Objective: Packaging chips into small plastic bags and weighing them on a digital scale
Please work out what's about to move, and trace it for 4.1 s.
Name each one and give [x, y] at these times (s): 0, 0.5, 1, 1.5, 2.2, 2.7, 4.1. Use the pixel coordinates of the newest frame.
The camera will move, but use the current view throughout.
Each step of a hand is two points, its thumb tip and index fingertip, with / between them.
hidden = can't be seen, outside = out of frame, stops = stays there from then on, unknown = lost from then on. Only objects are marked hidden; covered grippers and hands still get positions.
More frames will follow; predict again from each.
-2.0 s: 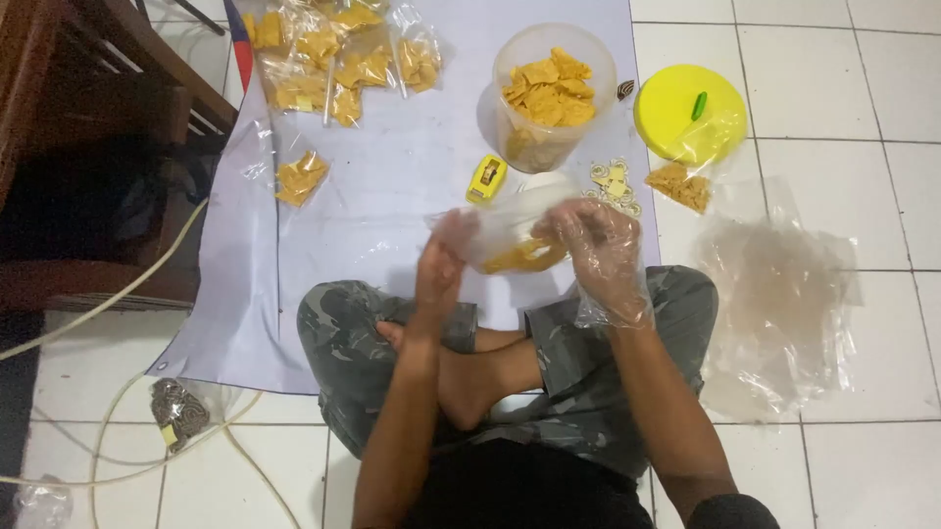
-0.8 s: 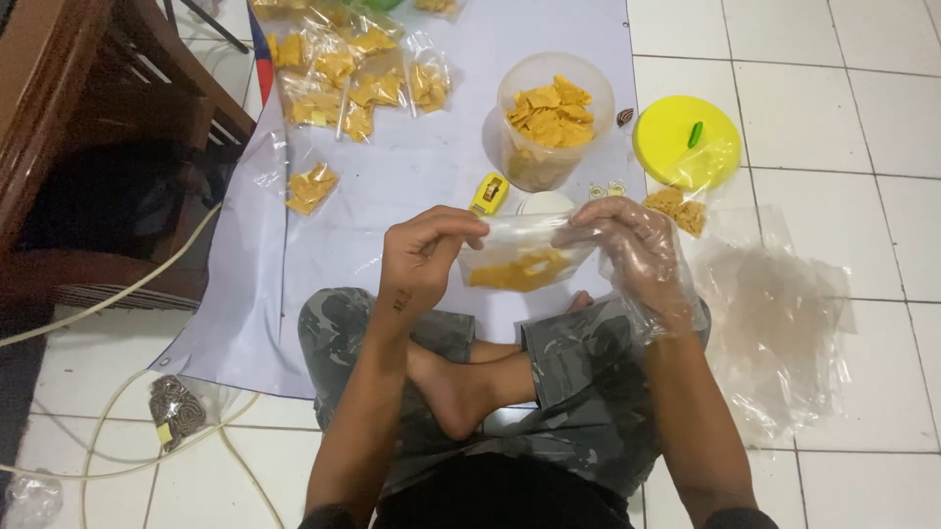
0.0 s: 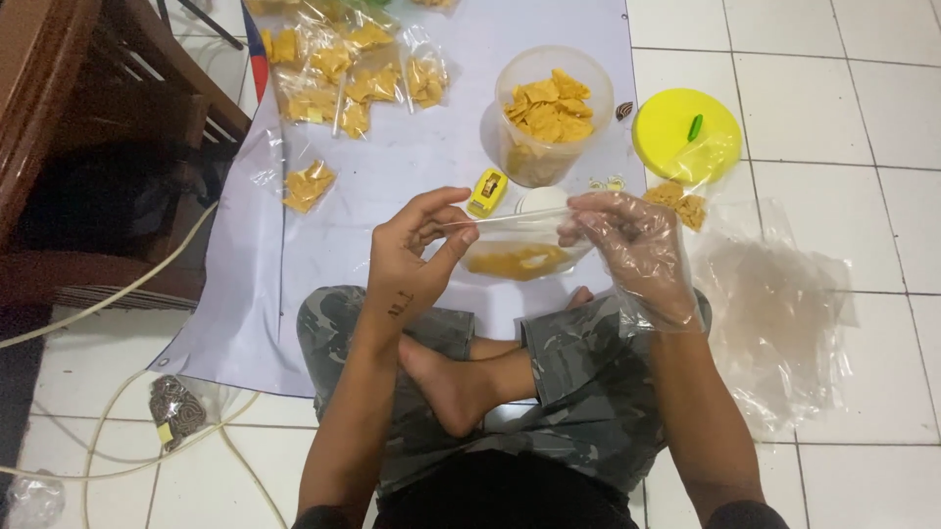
clear plastic bag of chips with folded top: [519, 250] [512, 253] [511, 256] [513, 253] [509, 257] [513, 253] [516, 269]
left hand: [473, 233]/[468, 191] [484, 220]/[493, 214] [466, 227]/[484, 218] [481, 235]/[477, 223] [462, 225]/[485, 222] [479, 229]/[482, 220] [495, 240]/[507, 235]
right hand: [579, 221]/[571, 206] [560, 268]/[583, 174] [572, 231]/[561, 220] [562, 238]/[562, 222] [571, 245]/[560, 233] [566, 236]/[563, 224] [533, 244]/[526, 235]

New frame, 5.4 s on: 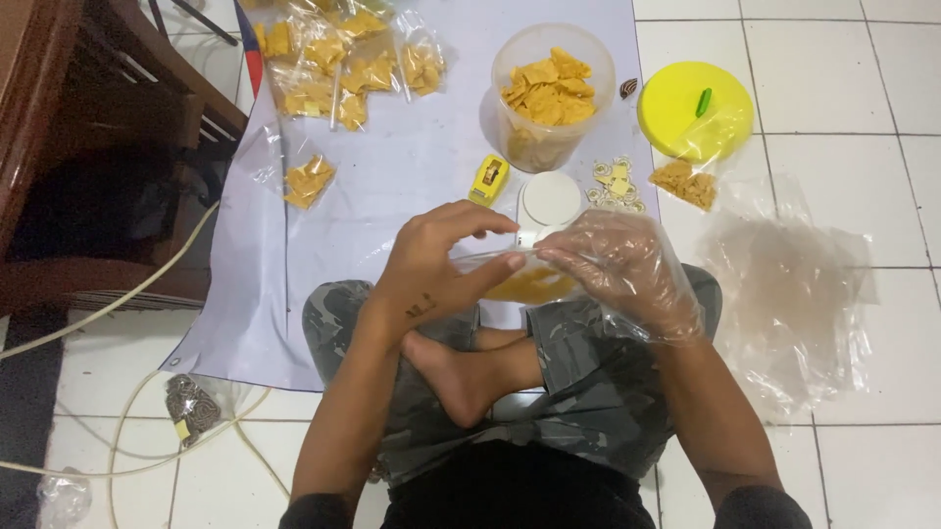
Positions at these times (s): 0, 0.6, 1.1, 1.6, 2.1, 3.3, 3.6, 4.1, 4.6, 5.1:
clear plastic bag of chips with folded top: [523, 276] [523, 276] [533, 232] [531, 233] [525, 235] [515, 255] [514, 252] stops
left hand: [518, 258]/[515, 234] [434, 212]/[431, 212] [286, 267]/[298, 264] [283, 274]/[289, 255] [356, 232]/[319, 205] [477, 222]/[489, 214] [466, 225]/[487, 226] [471, 220]/[481, 205] [472, 230]/[489, 216] [466, 214]/[482, 207]
right hand: [543, 250]/[539, 249] [588, 232]/[557, 252] [571, 210]/[568, 219] [570, 214]/[564, 220] [560, 215]/[554, 222] [561, 228]/[551, 219] [574, 230]/[560, 225] [563, 226]/[559, 211] [566, 231]/[561, 222] [572, 220]/[565, 214]

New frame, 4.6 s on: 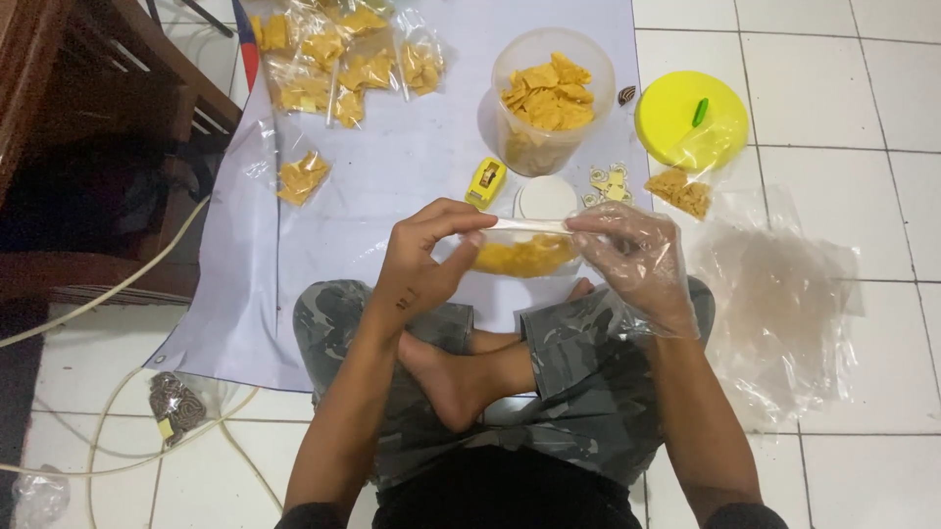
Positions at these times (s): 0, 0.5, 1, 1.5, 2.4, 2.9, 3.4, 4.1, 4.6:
clear plastic bag of chips with folded top: [525, 250] [522, 251] [521, 248] [513, 268] [550, 217] [540, 225] [543, 228] [540, 233] [541, 225]
left hand: [479, 233]/[496, 220] [473, 217]/[490, 211] [482, 225]/[486, 196] [495, 244]/[499, 242] [475, 181]/[467, 193] [475, 185]/[471, 191] [477, 198]/[473, 204] [468, 206]/[470, 219] [451, 210]/[456, 222]
right hand: [573, 237]/[568, 228] [579, 226]/[572, 219] [575, 240]/[565, 233] [533, 257]/[524, 253] [579, 205]/[570, 205] [561, 207]/[556, 212] [564, 210]/[560, 213] [561, 216]/[556, 217] [565, 199]/[558, 199]

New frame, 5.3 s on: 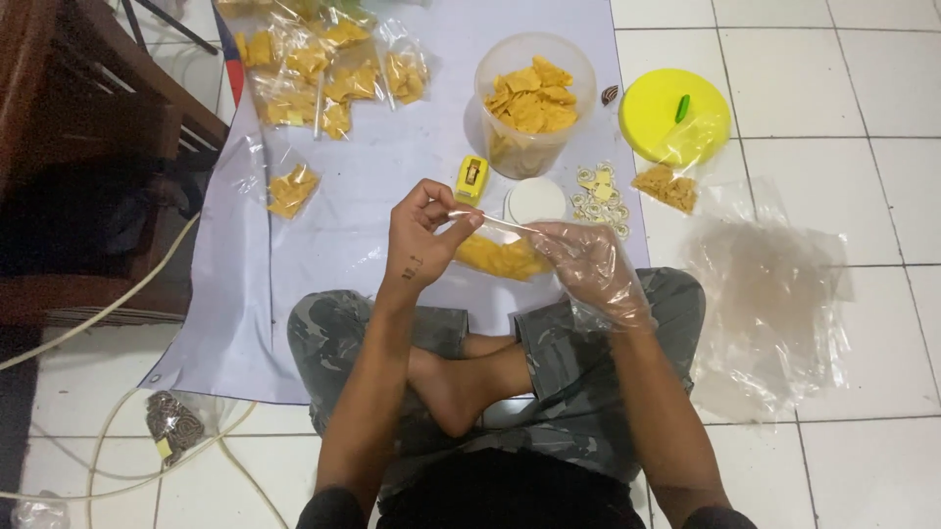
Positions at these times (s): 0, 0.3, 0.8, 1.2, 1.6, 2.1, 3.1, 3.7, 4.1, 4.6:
clear plastic bag of chips with folded top: [498, 247] [510, 241] [513, 249] [512, 251] [509, 263] [502, 293] [327, 43] stops
left hand: [480, 220]/[453, 210] [482, 235]/[482, 232] [521, 249]/[519, 223] [525, 245]/[515, 217] [530, 260]/[515, 239] [503, 279]/[493, 283] [455, 245]/[458, 240] [442, 267]/[447, 260] [433, 276]/[441, 267] [424, 280]/[430, 272]
right hand: [536, 238]/[525, 231] [544, 238]/[536, 232] [547, 246]/[535, 241] [542, 249]/[528, 242] [540, 253]/[526, 251] [552, 275]/[549, 253] [732, 309]/[751, 304] [748, 303]/[750, 300] [741, 300]/[788, 289] [828, 295]/[828, 300]

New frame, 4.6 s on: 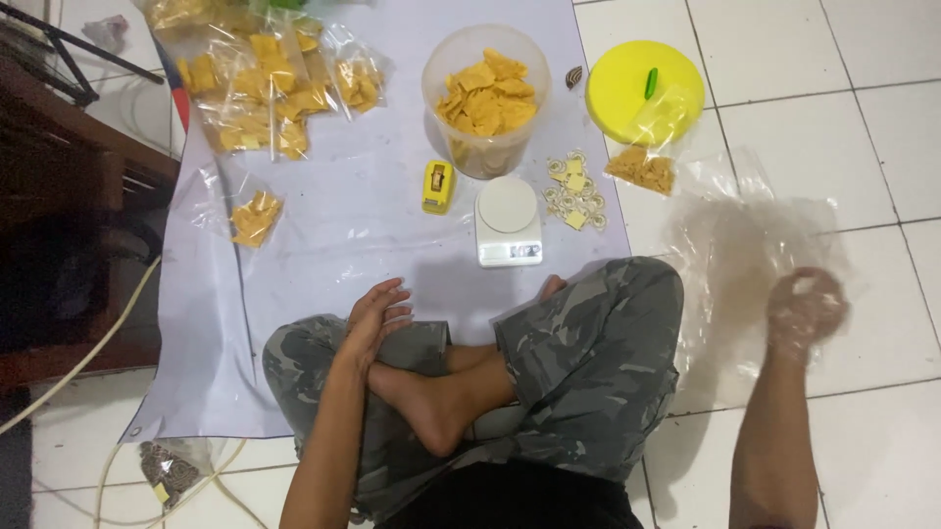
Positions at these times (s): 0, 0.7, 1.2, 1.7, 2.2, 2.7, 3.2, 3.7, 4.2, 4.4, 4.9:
clear open plastic bag: [787, 264] [501, 261] [433, 212] [445, 223] [467, 248] [431, 215] [397, 224] [403, 262] [432, 279] [414, 267] [397, 234]
left hand: [394, 293]/[401, 283] [450, 292]/[466, 246] [403, 251]/[390, 227] [472, 283]/[463, 273] [434, 271]/[454, 241] [382, 245]/[378, 224] [374, 248]/[365, 245] [462, 284]/[439, 291] [417, 279]/[401, 264] [410, 280]/[400, 266] [413, 274]/[407, 250]
right hand: [813, 270]/[813, 275] [543, 230]/[568, 191] [469, 277]/[475, 240] [490, 254]/[484, 247] [502, 248]/[481, 271] [514, 261]/[503, 256] [507, 273]/[515, 266] [445, 266]/[441, 252] [447, 272]/[436, 267] [467, 244]/[462, 250] [517, 54]/[520, 52]

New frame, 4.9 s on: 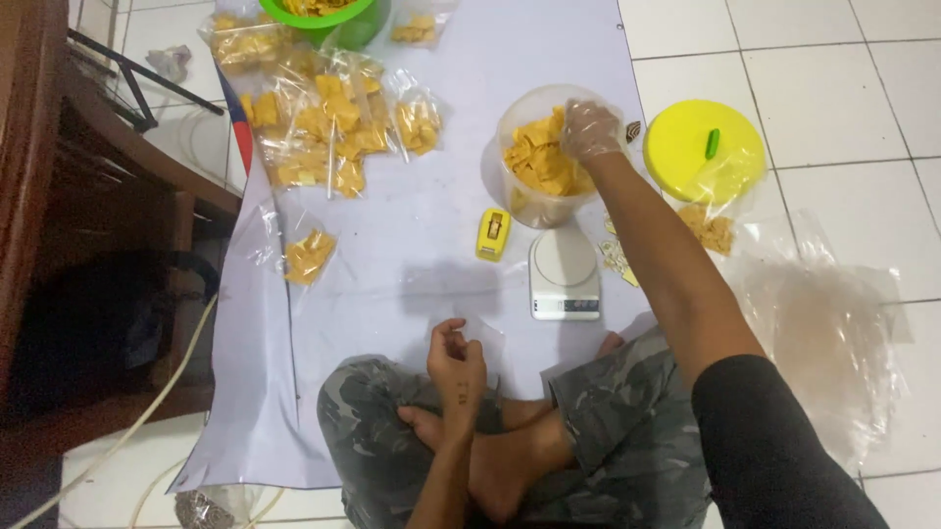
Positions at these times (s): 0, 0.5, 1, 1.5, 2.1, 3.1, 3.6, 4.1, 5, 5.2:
clear open plastic bag: [456, 306] [469, 296] [491, 302] [518, 305] [502, 288] [523, 311] [495, 342] [506, 330] [488, 311] [492, 309]
yellow chip: hidden [596, 100] [520, 287] [512, 297] [503, 308] [498, 346] [495, 370] [506, 347] [489, 337] [492, 337]
yellow chip: hidden hidden hidden hidden hidden [534, 302] [510, 316] [490, 306] [483, 321] [485, 319]
left hand: [471, 348]/[466, 323] [478, 312]/[473, 297] [503, 303]/[500, 276] [492, 307]/[493, 278] [493, 297]/[483, 268] [514, 316]/[503, 277] [413, 328]/[394, 308] [475, 321]/[496, 300] [468, 319]/[477, 303] [467, 316]/[481, 300]
right hand: [572, 114]/[575, 112] [593, 120]/[605, 115] [529, 302]/[534, 282] [545, 312]/[552, 307] [585, 140]/[589, 139] [554, 312]/[547, 294] [529, 315]/[529, 302] [520, 311]/[506, 287] [598, 172]/[564, 143] [580, 162]/[579, 149]

